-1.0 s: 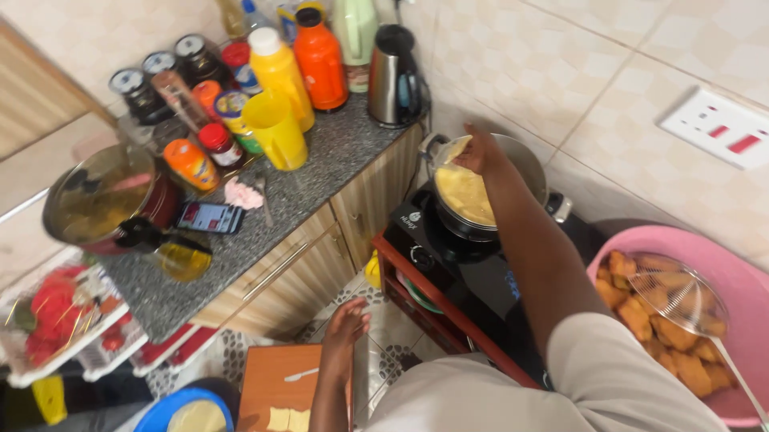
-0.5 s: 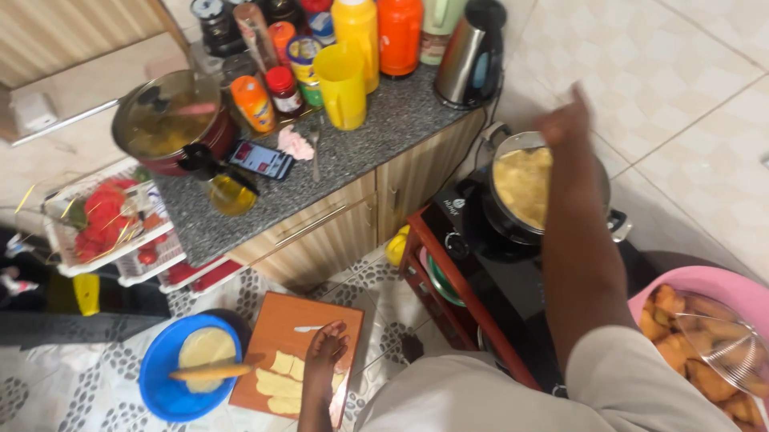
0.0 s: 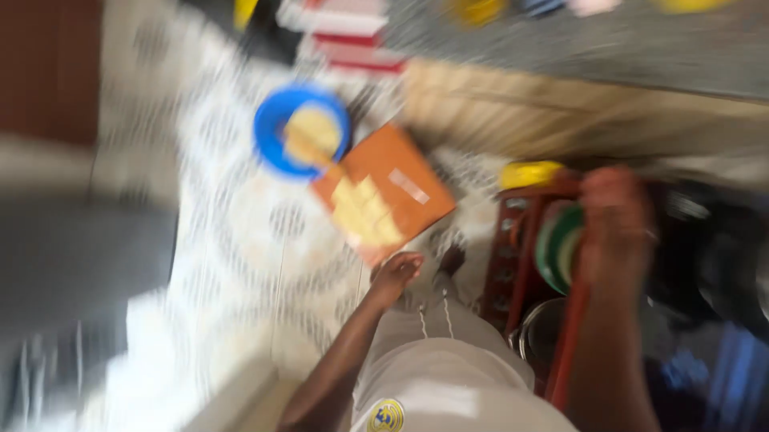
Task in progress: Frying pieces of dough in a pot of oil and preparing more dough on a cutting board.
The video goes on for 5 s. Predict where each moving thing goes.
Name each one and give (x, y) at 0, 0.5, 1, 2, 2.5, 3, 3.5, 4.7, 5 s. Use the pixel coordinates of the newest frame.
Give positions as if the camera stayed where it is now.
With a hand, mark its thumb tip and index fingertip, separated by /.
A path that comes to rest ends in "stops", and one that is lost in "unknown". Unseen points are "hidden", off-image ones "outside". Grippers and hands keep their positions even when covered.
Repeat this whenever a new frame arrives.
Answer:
square dough piece: (367, 192) (367, 192) (366, 199) (418, 234) (566, 279) outside hidden hidden hidden
left hand: (418, 262)/(421, 260) (381, 261)/(381, 257) (365, 210)/(363, 208) (415, 234)/(410, 249) (553, 278)/(543, 273) (594, 270)/(600, 263) (516, 233)/(519, 224) (423, 249)/(426, 243) (389, 263)/(392, 256)
right hand: (611, 194)/(599, 181) (382, 211)/(378, 195) (373, 200)/(368, 190) (416, 228)/(417, 228) (558, 275)/(561, 261) outside outside outside (601, 213)/(608, 204)

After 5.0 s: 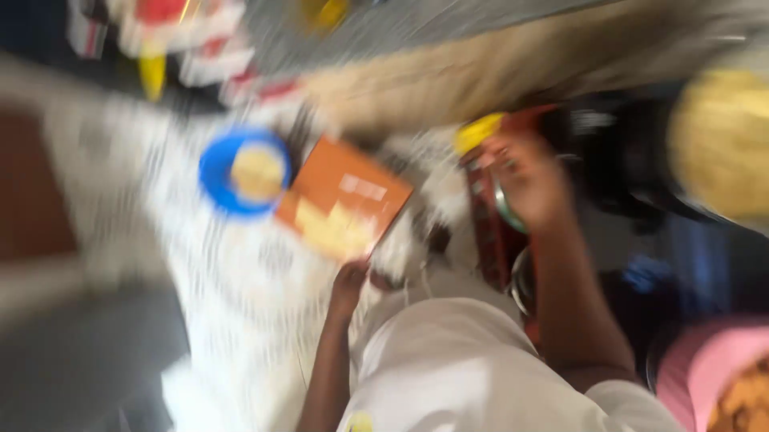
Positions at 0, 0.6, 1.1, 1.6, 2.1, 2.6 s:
square dough piece: (341, 218) (341, 218) (350, 220) (342, 218) (401, 152) outside
left hand: (354, 268)/(355, 260) (358, 261)/(359, 260) (344, 225)/(354, 225) (325, 218)/(340, 211) (422, 175)/(419, 154) (373, 209)/(381, 198)
right hand: (489, 164)/(491, 154) (353, 224)/(342, 215) (353, 215)/(348, 212) (357, 228)/(350, 220) (450, 134)/(412, 139) outside

